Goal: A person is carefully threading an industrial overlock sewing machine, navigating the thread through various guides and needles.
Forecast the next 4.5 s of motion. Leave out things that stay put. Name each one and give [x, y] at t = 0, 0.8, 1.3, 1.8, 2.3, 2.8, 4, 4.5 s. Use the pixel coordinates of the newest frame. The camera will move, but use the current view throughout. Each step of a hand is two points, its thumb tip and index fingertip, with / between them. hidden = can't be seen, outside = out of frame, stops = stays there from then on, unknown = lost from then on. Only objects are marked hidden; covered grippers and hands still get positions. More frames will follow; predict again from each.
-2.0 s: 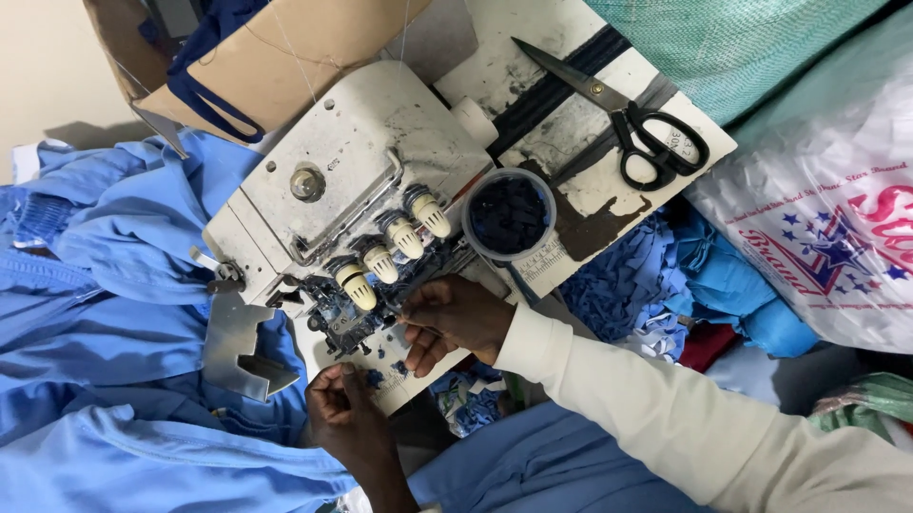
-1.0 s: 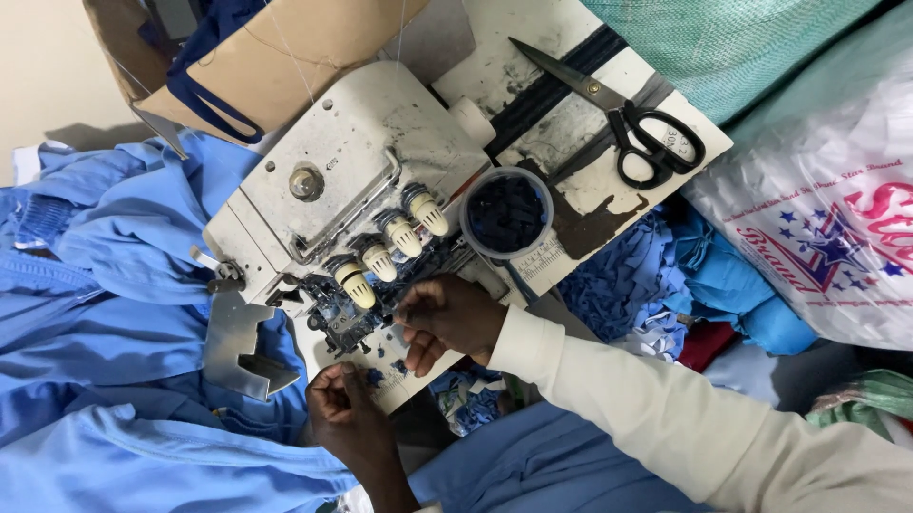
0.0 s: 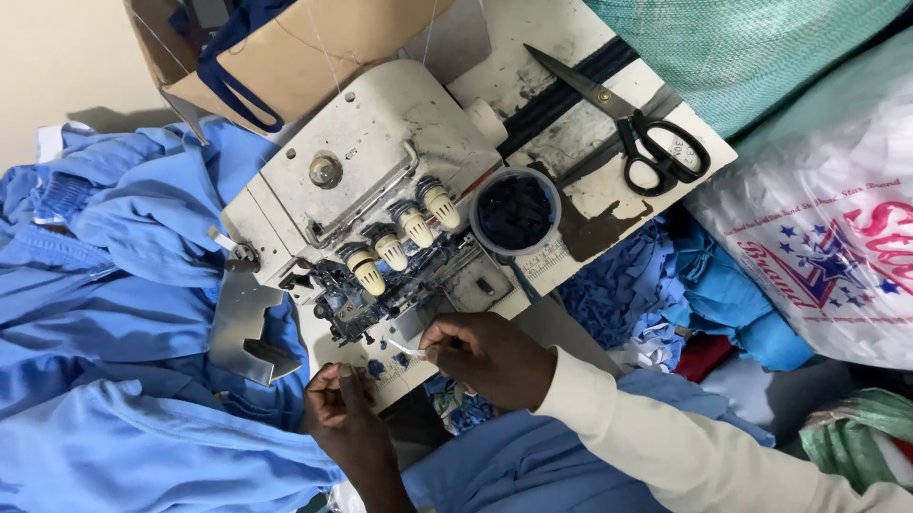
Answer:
metal tweezers: [409, 351] [429, 357] [438, 348] [445, 353] [442, 368] [441, 364] stops
thin sewing thread: [351, 363] [398, 349] [422, 339] hidden hidden hidden hidden hidden
left hand: [342, 372]/[341, 372] [390, 367]/[389, 351] [419, 352]/[420, 341] [411, 351]/[410, 341] [405, 358]/[405, 351] [404, 356]/[405, 350] [412, 346]/[415, 341] [407, 353]/[412, 348]
right hand: [423, 353]/[422, 361] [444, 360]/[441, 372] [453, 345]/[445, 362] [477, 337]/[461, 332] [585, 91]/[565, 65] [483, 110]/[457, 100] [473, 103]/[448, 105] [481, 120]/[452, 114]

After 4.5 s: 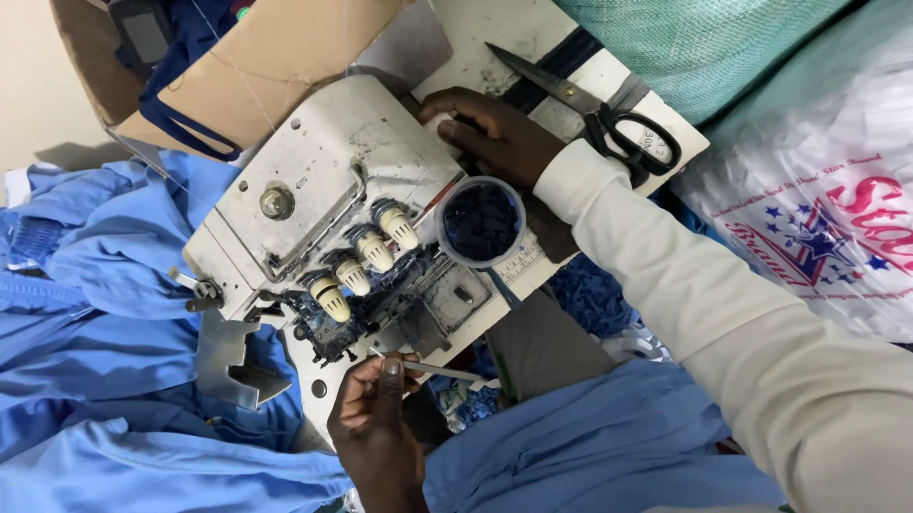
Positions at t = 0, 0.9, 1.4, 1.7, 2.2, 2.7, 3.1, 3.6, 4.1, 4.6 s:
metal tweezers: [434, 369] [426, 383] [410, 379] [412, 386] hidden hidden hidden [474, 332] [454, 333] [419, 341]
thin sewing thread: hidden hidden [403, 366] [406, 375] [400, 380] [397, 398] [416, 388] [424, 371] [430, 373] [403, 374]
left hand: [392, 363]/[396, 357] [387, 375]/[389, 369] [404, 377]/[405, 366] [395, 381]/[398, 363] [381, 396]/[386, 389] [386, 410]/[393, 402] [398, 395]/[411, 391] [414, 399]/[407, 364] [429, 386]/[429, 367] [408, 380]/[422, 379]
right hand: [443, 126]/[415, 120] [566, 184]/[538, 204] [419, 395]/[415, 399] [422, 392]/[421, 398] [428, 391]/[429, 383] [403, 399]/[403, 396] [428, 380]/[428, 384] [436, 364]/[436, 370] [432, 378]/[439, 386] [466, 346]/[435, 332]

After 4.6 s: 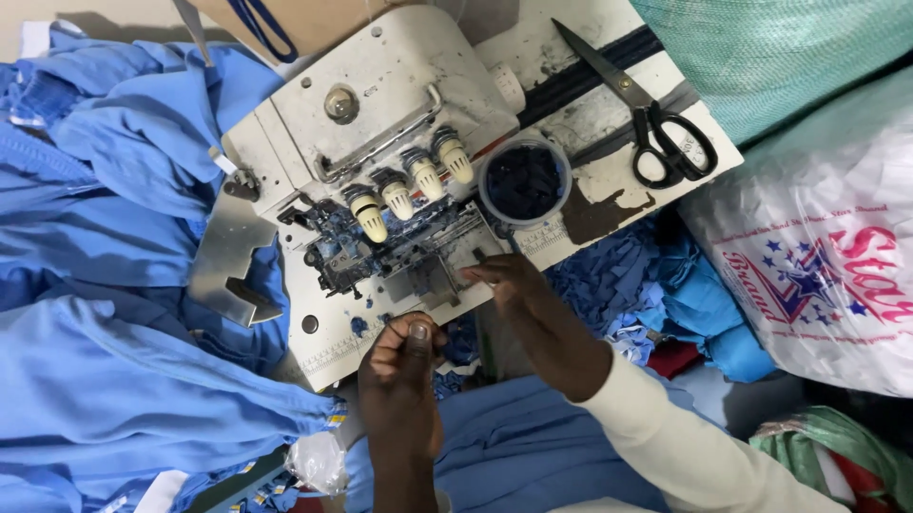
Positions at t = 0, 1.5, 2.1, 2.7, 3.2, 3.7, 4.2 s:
metal tweezers: [451, 282] [449, 309] [412, 245] hidden hidden [476, 259] [486, 254]
thin sewing thread: [417, 319] [429, 307] [351, 312] [363, 304] hidden hidden hidden
left hand: [422, 326]/[433, 328] [418, 322]/[423, 314] [344, 323]/[336, 314] [363, 314]/[352, 335] [355, 327]/[355, 320] [440, 275]/[381, 242] [449, 270]/[425, 222]
right hand: [502, 294]/[465, 279] [472, 313]/[451, 309] [424, 249]/[406, 241] [418, 248]/[401, 241] [430, 261]/[404, 246] [492, 270]/[474, 255] [504, 262]/[485, 255]

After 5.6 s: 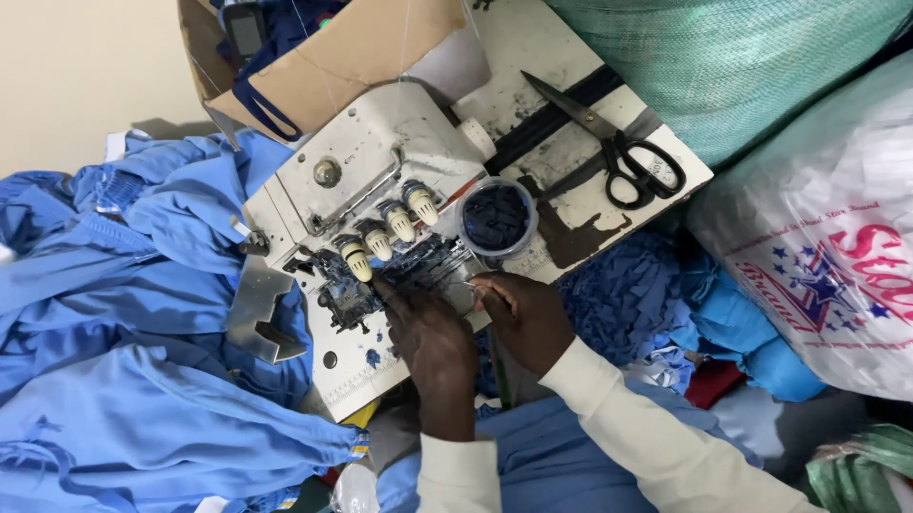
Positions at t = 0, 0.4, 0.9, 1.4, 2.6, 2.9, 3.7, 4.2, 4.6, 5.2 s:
left hand: [436, 293]/[418, 296] [433, 294]/[418, 293] [434, 284]/[419, 286] [425, 284]/[422, 285] [420, 285]/[416, 278] [423, 277]/[425, 283] [341, 348]/[338, 341] [341, 340]/[341, 343] stops
right hand: [483, 286]/[467, 278] [485, 284]/[467, 273] [482, 283]/[468, 274] [481, 284]/[469, 275] [498, 277]/[474, 266] [485, 287]/[470, 276] [408, 277]/[387, 269] [417, 283]/[389, 270] [415, 285]/[390, 273] [412, 285]/[379, 262]

